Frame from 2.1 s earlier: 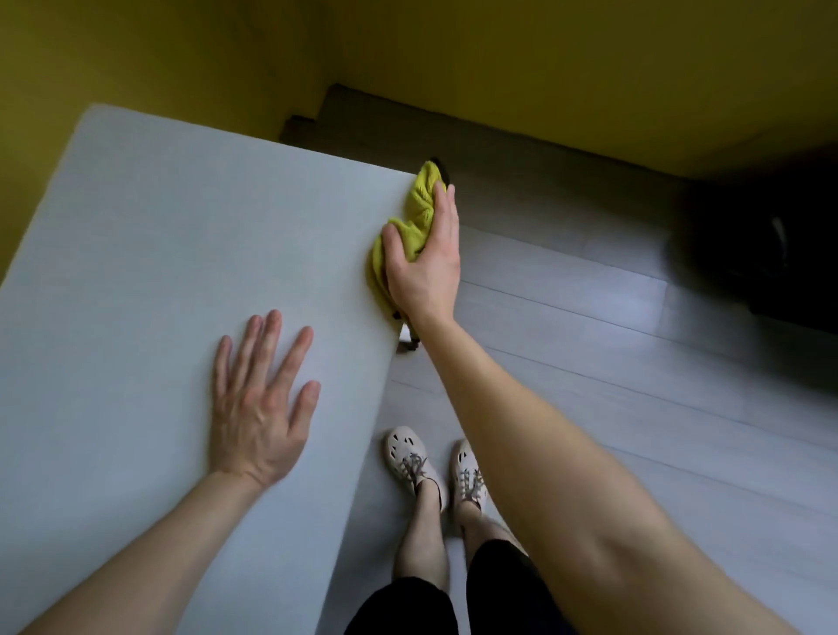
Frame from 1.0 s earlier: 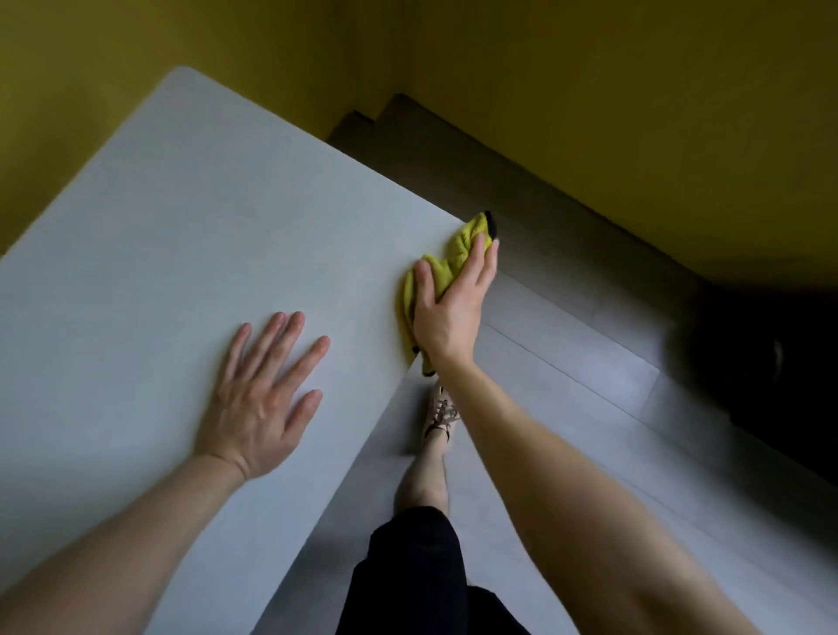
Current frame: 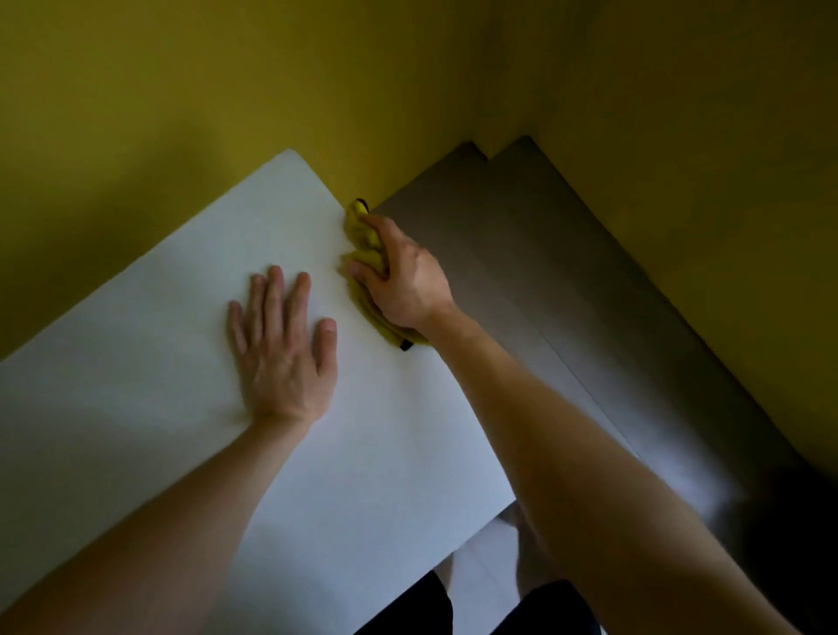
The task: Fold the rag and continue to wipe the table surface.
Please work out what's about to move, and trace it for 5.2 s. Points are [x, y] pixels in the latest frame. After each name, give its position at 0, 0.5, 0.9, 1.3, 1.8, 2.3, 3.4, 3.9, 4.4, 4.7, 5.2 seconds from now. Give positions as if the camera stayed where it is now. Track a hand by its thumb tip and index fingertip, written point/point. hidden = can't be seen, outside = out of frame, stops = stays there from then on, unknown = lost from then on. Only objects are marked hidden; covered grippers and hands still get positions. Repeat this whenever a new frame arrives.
yellow rag with black trim: [371, 259] [335, 225] [411, 319] [346, 236] [292, 177] [362, 259] [480, 390] [351, 251] [524, 456] [473, 496] [374, 600]
left hand: [322, 317]/[293, 275] [320, 322]/[292, 278] [323, 322]/[295, 278] [322, 323]/[296, 281] [321, 320]/[294, 278] [323, 321]/[294, 277] [326, 317]/[296, 273] [325, 317]/[293, 274] [329, 317]/[298, 273] [343, 346]/[326, 293] [269, 579]/[299, 529]
right hand: [351, 260]/[368, 214] [316, 228]/[329, 175] [389, 340]/[393, 262] [329, 244]/[334, 179] [277, 176]/[282, 126] [340, 272]/[343, 199] [457, 398]/[461, 337] [336, 259]/[350, 199] [508, 446]/[544, 423] [448, 485]/[516, 466] [334, 592]/[409, 575]

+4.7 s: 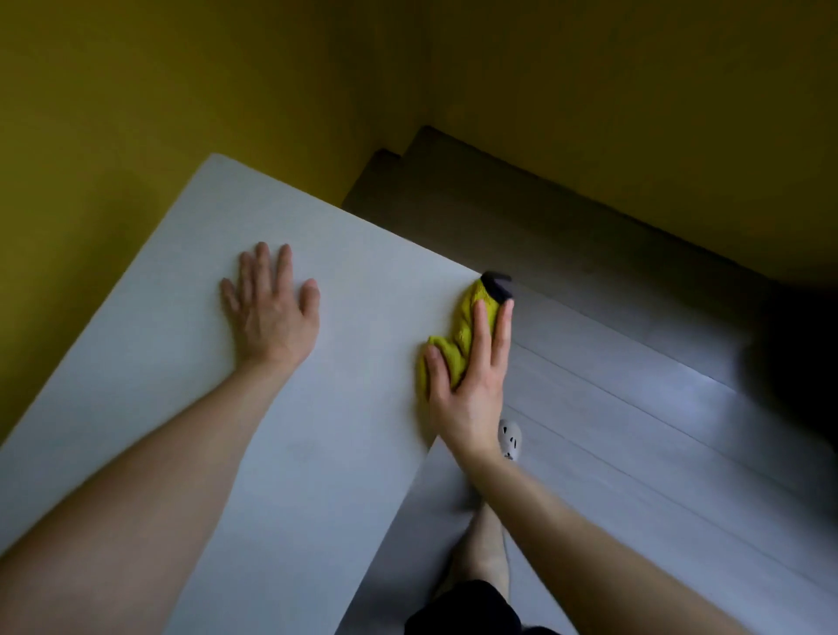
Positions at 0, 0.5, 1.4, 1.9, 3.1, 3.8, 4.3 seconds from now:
yellow rag with black trim: [458, 344] [407, 457] [458, 346] [413, 449] [348, 575] [377, 523] outside
left hand: [308, 281]/[279, 248] [317, 493]/[326, 440] [316, 492]/[327, 439] [316, 491]/[327, 437] outside/[265, 598] stops
right hand: [435, 346]/[480, 303] [371, 464]/[427, 420] [435, 341]/[486, 298] [382, 442]/[453, 400] [327, 597]/[388, 535] [360, 513]/[415, 474] outside/[350, 599]

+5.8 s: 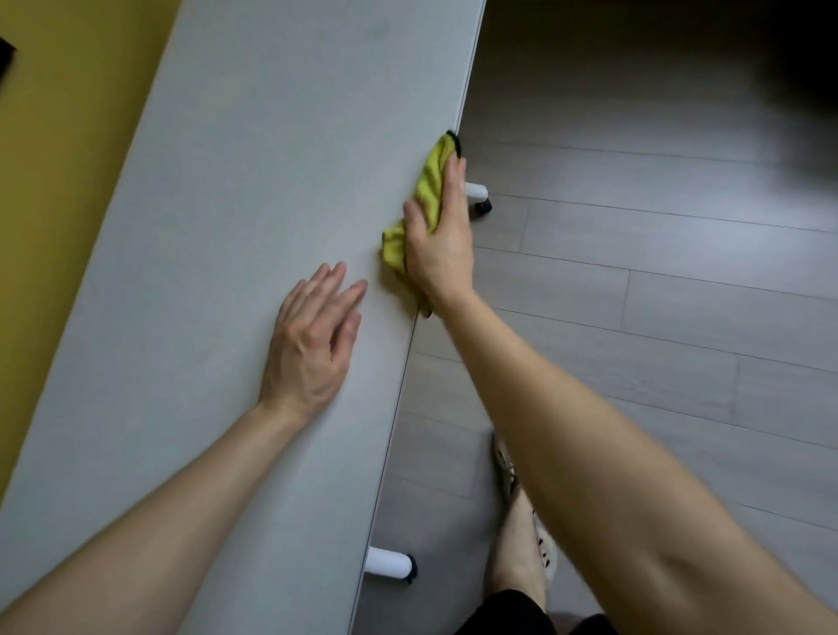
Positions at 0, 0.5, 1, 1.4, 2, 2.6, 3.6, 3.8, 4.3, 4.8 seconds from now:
yellow rag with black trim: [424, 209] [396, 328] [372, 458] [370, 457] [381, 415] [386, 384] [343, 596] [363, 509] [354, 551] outside
left hand: [350, 307]/[359, 278] [321, 422]/[327, 377] [322, 421]/[327, 377] [321, 422]/[327, 377] [322, 422]/[328, 377] [323, 419]/[328, 375] outside outside outside outside
right hand: [412, 205]/[453, 157] [381, 321]/[428, 268] [350, 457]/[395, 395] [353, 458]/[399, 402] [365, 421]/[410, 365] [370, 388]/[418, 332] [313, 602]/[372, 531] [334, 527]/[392, 456] [334, 552]/[385, 493] outside/[354, 613]

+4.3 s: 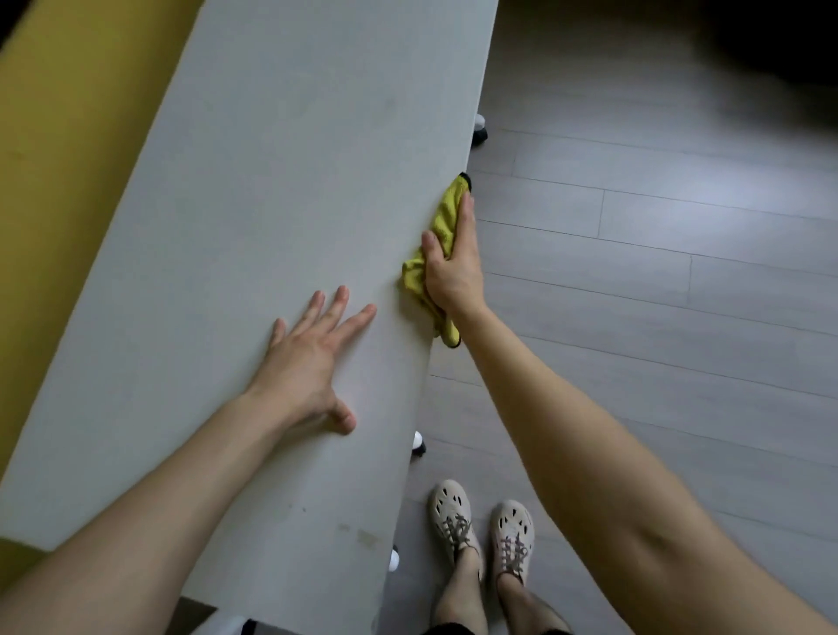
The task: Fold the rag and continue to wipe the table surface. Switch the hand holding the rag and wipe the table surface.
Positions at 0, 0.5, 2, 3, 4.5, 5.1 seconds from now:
yellow rag with black trim: [439, 242] [420, 321] [416, 362] outside [257, 483] [225, 496]
left hand: [361, 429]/[372, 294] [359, 428]/[373, 297] [324, 582]/[319, 450] outside/[378, 592] [266, 520]/[214, 494] [191, 507]/[155, 524]
right hand: [427, 233]/[466, 188] [402, 321]/[446, 270] [395, 361]/[444, 314] outside [277, 411]/[270, 403] [182, 397]/[177, 404]

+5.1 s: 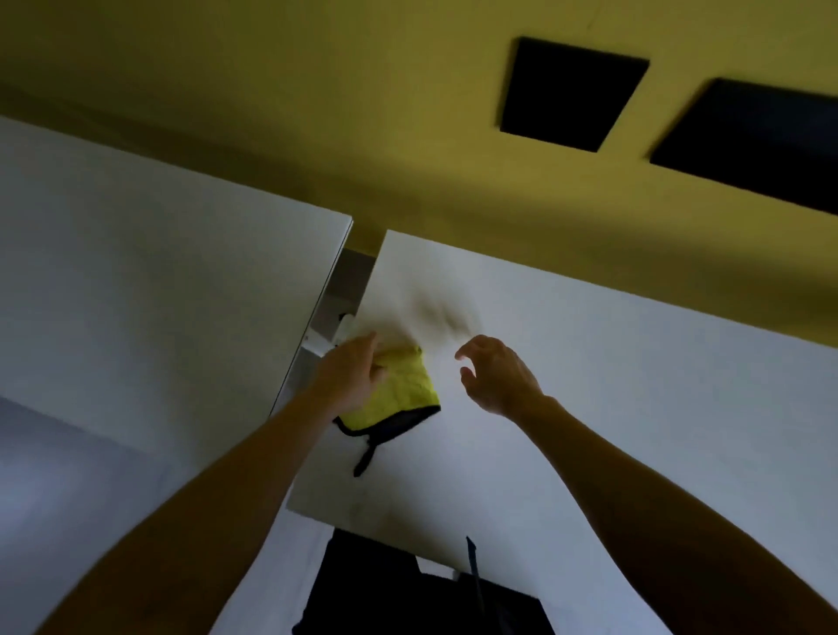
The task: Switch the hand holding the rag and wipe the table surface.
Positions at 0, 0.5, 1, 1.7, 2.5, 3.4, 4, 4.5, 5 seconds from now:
yellow rag with black trim: [390, 389] [387, 357] [377, 341] [406, 245] [376, 328] [373, 348] [384, 327] [395, 298] [393, 311]
left hand: [386, 370]/[377, 339] [394, 375]/[399, 328] [400, 325]/[345, 325] [421, 251]/[387, 227] [384, 336]/[362, 307] [379, 352]/[360, 327] [389, 336]/[376, 312] [400, 305]/[386, 283] [399, 318]/[383, 295]
right hand: [463, 365]/[458, 353] [456, 343]/[454, 322] [420, 312]/[437, 278] [427, 315]/[441, 282] [428, 312]/[439, 281] [399, 362]/[417, 331] [409, 324]/[423, 297] [422, 319]/[434, 295] [428, 325]/[444, 297]

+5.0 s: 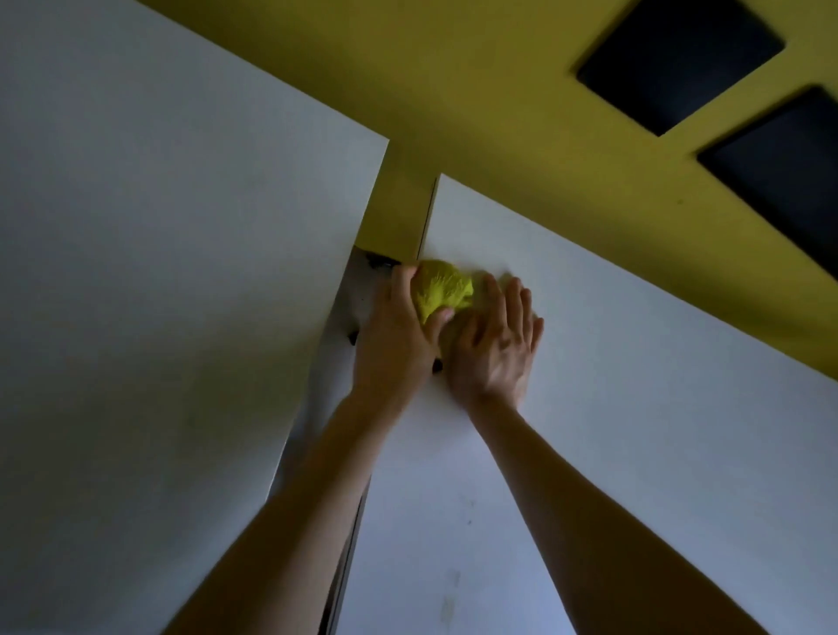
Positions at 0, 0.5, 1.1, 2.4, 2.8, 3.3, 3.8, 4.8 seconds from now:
yellow rag with black trim: [439, 292] [448, 271] [437, 344] [440, 258] [470, 197] [510, 240] [503, 238] [567, 263]
left hand: [452, 303]/[418, 266] [456, 284]/[426, 254] [448, 360]/[418, 321] [452, 274]/[424, 235] [472, 211]/[472, 167] [492, 272]/[472, 206] [467, 290]/[445, 245] [466, 284]/[438, 248]
right hand: [479, 315]/[496, 277] [484, 332]/[498, 295] [487, 398]/[493, 355] [515, 386]/[518, 346] [536, 356]/[572, 317] [549, 294]/[562, 265] [500, 243]/[513, 211] [568, 250]/[564, 247]

